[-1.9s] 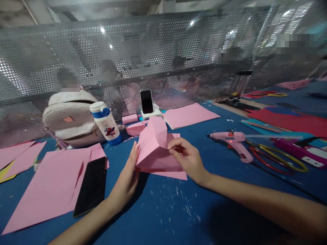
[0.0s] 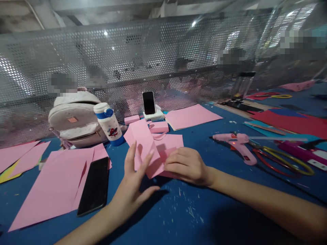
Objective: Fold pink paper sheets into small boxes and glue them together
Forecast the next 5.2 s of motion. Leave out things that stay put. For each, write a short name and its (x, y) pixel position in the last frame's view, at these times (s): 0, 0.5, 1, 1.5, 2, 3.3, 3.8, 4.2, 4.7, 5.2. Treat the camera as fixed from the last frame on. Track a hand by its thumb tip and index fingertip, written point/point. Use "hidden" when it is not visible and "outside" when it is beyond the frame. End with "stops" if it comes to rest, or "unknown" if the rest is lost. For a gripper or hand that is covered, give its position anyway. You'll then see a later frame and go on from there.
folded pink paper box piece: (149, 152) (149, 154) (149, 154) (155, 156) (154, 158) stops
pink hot glue gun: (237, 142) (237, 142) (237, 142) (237, 142) (231, 138) (179, 172) (177, 173) (179, 173) (180, 173) (183, 175)
left hand: (155, 179)/(150, 152) (148, 174)/(155, 157) (147, 172)/(152, 156) (144, 172)/(152, 158) (144, 174)/(151, 159) (146, 176)/(149, 160) stops
right hand: (170, 172)/(164, 169) (168, 172)/(164, 170) (168, 174)/(168, 171) (239, 152)/(251, 161) (229, 141)/(238, 149) (185, 183)/(181, 178) (183, 183)/(179, 179) (185, 183)/(181, 178) (185, 182)/(183, 176) (186, 184)/(180, 178)

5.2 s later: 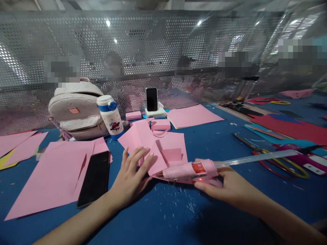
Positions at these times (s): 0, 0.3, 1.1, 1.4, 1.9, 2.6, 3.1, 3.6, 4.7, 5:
pink hot glue gun: (195, 171) (195, 169) (188, 171) (189, 169) (187, 169) (188, 169) (188, 168) (189, 168) (200, 172) (204, 173)
right hand: (191, 181)/(184, 176) (190, 178)/(180, 170) (183, 181)/(173, 172) (184, 176)/(174, 170) (182, 177)/(188, 188) (184, 176)/(171, 164) (184, 176)/(170, 164) (184, 175)/(170, 164) (195, 177)/(184, 177) (200, 181)/(190, 181)

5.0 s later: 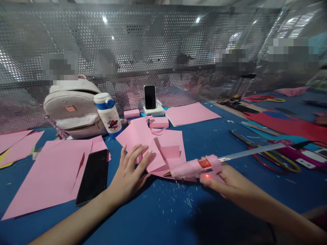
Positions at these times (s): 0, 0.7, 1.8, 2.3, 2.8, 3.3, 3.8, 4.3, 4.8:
folded pink paper box piece: (154, 152) (154, 152) (154, 153) (154, 153) (154, 153) (155, 154) (155, 153) (151, 157) (151, 166)
pink hot glue gun: (201, 168) (205, 170) (206, 181) (208, 180) (220, 178) (219, 134) (224, 136) stops
left hand: (148, 168)/(152, 153) (149, 169)/(152, 154) (148, 168)/(152, 154) (148, 169)/(152, 153) (148, 168)/(152, 153) (148, 168)/(153, 153) (148, 168)/(152, 152) (136, 158)/(149, 141) (145, 172)/(138, 170)
right hand: (197, 176)/(188, 177) (202, 181)/(196, 182) (204, 190)/(198, 185) (205, 189)/(195, 187) (216, 179)/(216, 187) (215, 135)/(222, 146) (200, 182)/(199, 164) (180, 160)/(178, 163) (178, 154)/(175, 157)

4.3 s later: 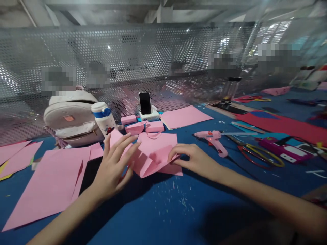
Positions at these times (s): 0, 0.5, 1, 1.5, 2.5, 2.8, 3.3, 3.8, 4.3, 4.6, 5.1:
folded pink paper box piece: (145, 159) (145, 168) (149, 158) (149, 160) (150, 166) stops
left hand: (131, 162)/(142, 145) (140, 174)/(134, 173) (146, 159)/(143, 157) (148, 155)/(144, 159) (154, 158)/(148, 166) (154, 160)/(149, 167) (154, 161)/(149, 167) (155, 161)/(150, 168) (154, 163)/(149, 168) (153, 166)/(150, 164) (153, 167)/(152, 162)
right hand: (172, 161)/(170, 164) (170, 156)/(167, 159) (158, 148)/(159, 148) (160, 150)/(160, 148) (156, 155)/(158, 154) stops

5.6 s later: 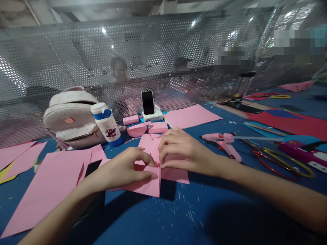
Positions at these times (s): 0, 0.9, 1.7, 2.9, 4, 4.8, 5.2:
folded pink paper box piece: (154, 174) (154, 174) (154, 174) (149, 165) (148, 166) (148, 170) (147, 170)
left hand: (155, 174)/(155, 170) (157, 175)/(157, 171) (157, 175)/(157, 170) (152, 157)/(151, 151) (153, 181)/(146, 175) (145, 187)/(145, 174) (147, 188)/(147, 176)
right hand: (160, 165)/(162, 165) (159, 165)/(161, 165) (160, 163)/(162, 165) (159, 158)/(160, 157) (163, 161)/(165, 164) (164, 173)/(164, 170) (162, 181)/(156, 178)

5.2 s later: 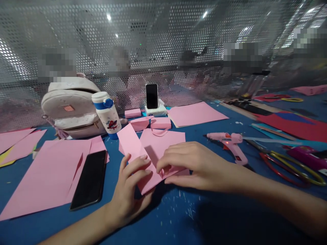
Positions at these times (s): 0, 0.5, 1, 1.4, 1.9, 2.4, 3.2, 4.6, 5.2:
folded pink paper box piece: (150, 165) (150, 163) (151, 162) (156, 164) (163, 169) (165, 170) stops
left hand: (148, 184)/(150, 172) (150, 183)/(152, 174) (147, 185)/(151, 176) (148, 184)/(150, 175) (149, 187)/(150, 173) (150, 189)/(149, 170) (149, 188)/(149, 170) (152, 193)/(151, 173) (151, 191)/(150, 170)
right hand: (166, 179)/(159, 175) (164, 178)/(159, 176) (166, 169)/(168, 165) (163, 165)/(165, 175) (161, 181)/(164, 186) (161, 180)/(163, 186) (161, 178)/(160, 184) (161, 184)/(161, 192) (162, 184)/(161, 188)

